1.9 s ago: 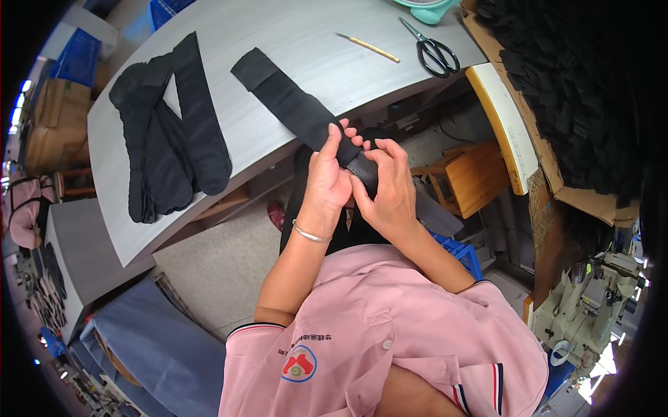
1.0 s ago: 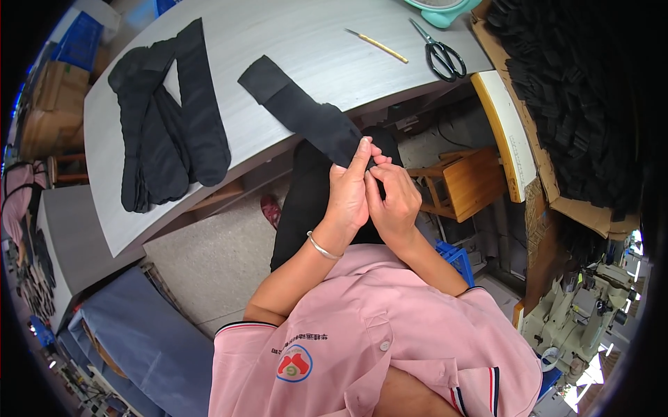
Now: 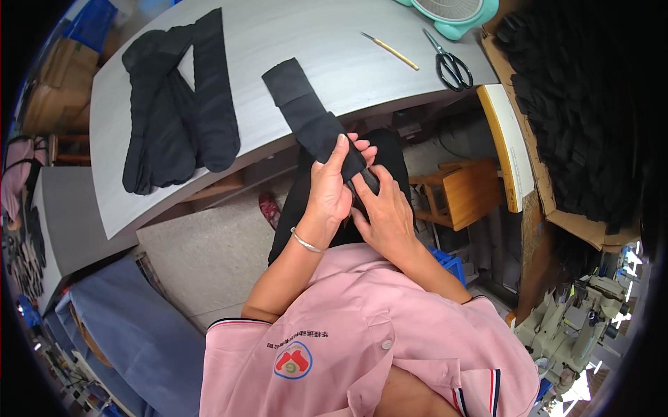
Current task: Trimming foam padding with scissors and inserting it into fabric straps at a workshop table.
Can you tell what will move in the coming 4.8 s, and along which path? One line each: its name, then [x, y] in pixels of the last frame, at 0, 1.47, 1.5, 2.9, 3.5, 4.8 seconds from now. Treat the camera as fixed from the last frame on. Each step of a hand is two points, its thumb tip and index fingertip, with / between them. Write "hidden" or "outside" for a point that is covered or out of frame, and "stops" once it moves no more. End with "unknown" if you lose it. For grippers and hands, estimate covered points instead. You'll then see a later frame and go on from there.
left hand: [343, 136]/[354, 137] [333, 129]/[346, 136] [331, 127]/[343, 135] [339, 132]/[356, 143] stops
right hand: [363, 200]/[359, 177] [354, 179]/[348, 163] [352, 178]/[346, 162] [358, 182]/[354, 165] [360, 185]/[353, 168] [361, 199]/[355, 172]

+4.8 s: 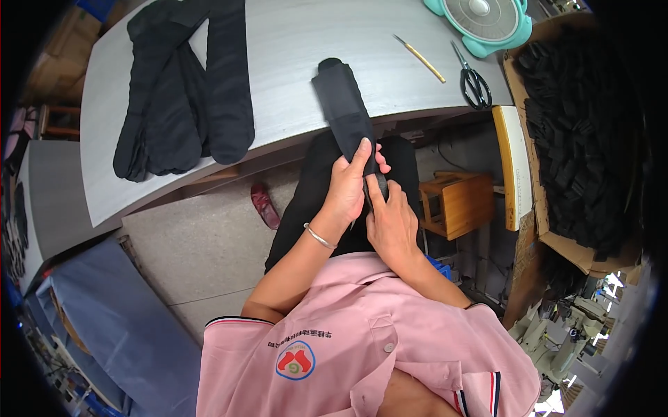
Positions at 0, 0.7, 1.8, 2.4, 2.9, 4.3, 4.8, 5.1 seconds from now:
black fabric strap: [349, 119] [349, 155] [403, 164] [401, 165] [394, 133] [410, 176] [393, 136] [393, 89]
gray foam padding strip: [381, 186] hidden [427, 235] [432, 229] [423, 192] [419, 222] [423, 222] [395, 204]
wooden-handled awl: [422, 58] [422, 58] [422, 58] [422, 58] [418, 56] [489, 162] [434, 101] [426, 44]
left hand: [363, 137]/[377, 148] [298, 100]/[314, 97] [378, 106]/[364, 88] [382, 108]/[378, 83] [374, 96]/[370, 77] [415, 153]/[418, 133] [390, 71]/[385, 62] [379, 97]/[376, 92]
right hand: [373, 206]/[372, 178] [381, 219]/[380, 198] [417, 121]/[427, 99] [401, 118]/[413, 110] [413, 53]/[422, 45] [466, 163]/[452, 147] [404, 104]/[408, 103] [394, 41]/[392, 53]

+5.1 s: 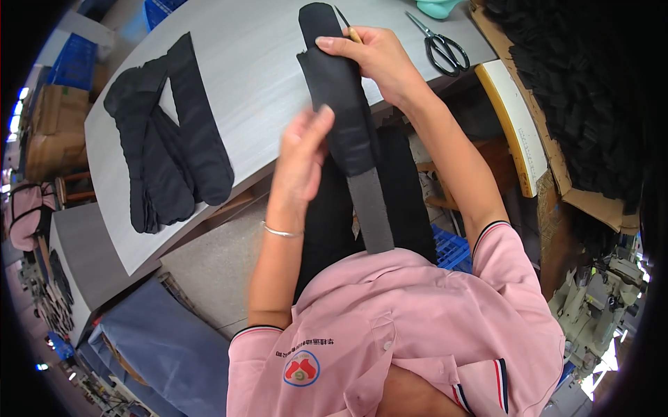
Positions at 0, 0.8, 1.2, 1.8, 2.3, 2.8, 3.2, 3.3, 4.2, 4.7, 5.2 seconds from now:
black fabric strap: [338, 94] [321, 101] [329, 108] [332, 123] [332, 131] [330, 126] [330, 127] [332, 127] [327, 129] [329, 126] [311, 126]
gray foam padding strip: [371, 208] [359, 201] [360, 207] [364, 220] [362, 230] [360, 222] [362, 219] [364, 219] [363, 219] [364, 221] [355, 213]
wooden-handled awl: [354, 34] [311, 44] [314, 43] [311, 45] [309, 46] hidden hidden hidden [368, 43] stops
left hand: [323, 108]/[328, 100] [344, 124]/[355, 128] [350, 146]/[362, 145] [363, 168]/[373, 168] [360, 187]/[370, 185] [305, 160]/[362, 154] [329, 145]/[361, 148] [334, 145]/[363, 150] [346, 153]/[358, 146] [312, 152]/[359, 151] [334, 149]/[347, 150]
right hand: [318, 46]/[325, 57] [296, 52]/[314, 53] [301, 48]/[315, 51] [308, 46]/[320, 48] [301, 49]/[315, 50] [300, 47]/[315, 48] [298, 49]/[313, 49] [300, 49]/[315, 49] [304, 69]/[323, 66] [309, 79]/[326, 87] [282, 76]/[303, 83]

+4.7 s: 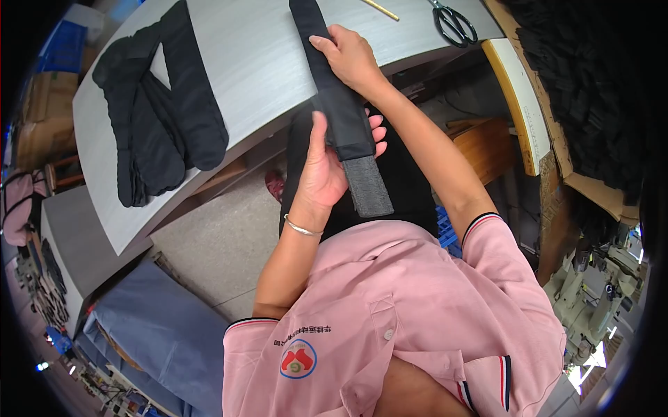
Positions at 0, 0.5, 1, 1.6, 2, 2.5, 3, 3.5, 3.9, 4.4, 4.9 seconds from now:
black fabric strap: [332, 85] [313, 86] [311, 88] [318, 100] [311, 116] [312, 96] [317, 72] [300, 64] [309, 79] [326, 94] [332, 100]
gray foam padding strip: [367, 187] [358, 178] [360, 171] hidden hidden hidden hidden hidden hidden hidden hidden
left hand: [314, 110]/[364, 113] [338, 108]/[352, 110] [336, 108]/[353, 115] [352, 140]/[373, 141] [354, 219]/[366, 219] [332, 149]/[329, 149] [326, 128]/[326, 125] [320, 113]/[307, 106] [327, 61]/[303, 36] [299, 15]/outside [300, 14]/outside
right hand: [312, 38]/[329, 49] [283, 36]/[303, 45] [275, 34]/[292, 39] [275, 32]/[291, 37] [274, 27]/[292, 33] [286, 44]/[308, 49] [337, 143]/[340, 136] [352, 129]/[363, 145] [354, 152]/[369, 169] [386, 179]/[391, 194] [381, 183]/[374, 192]

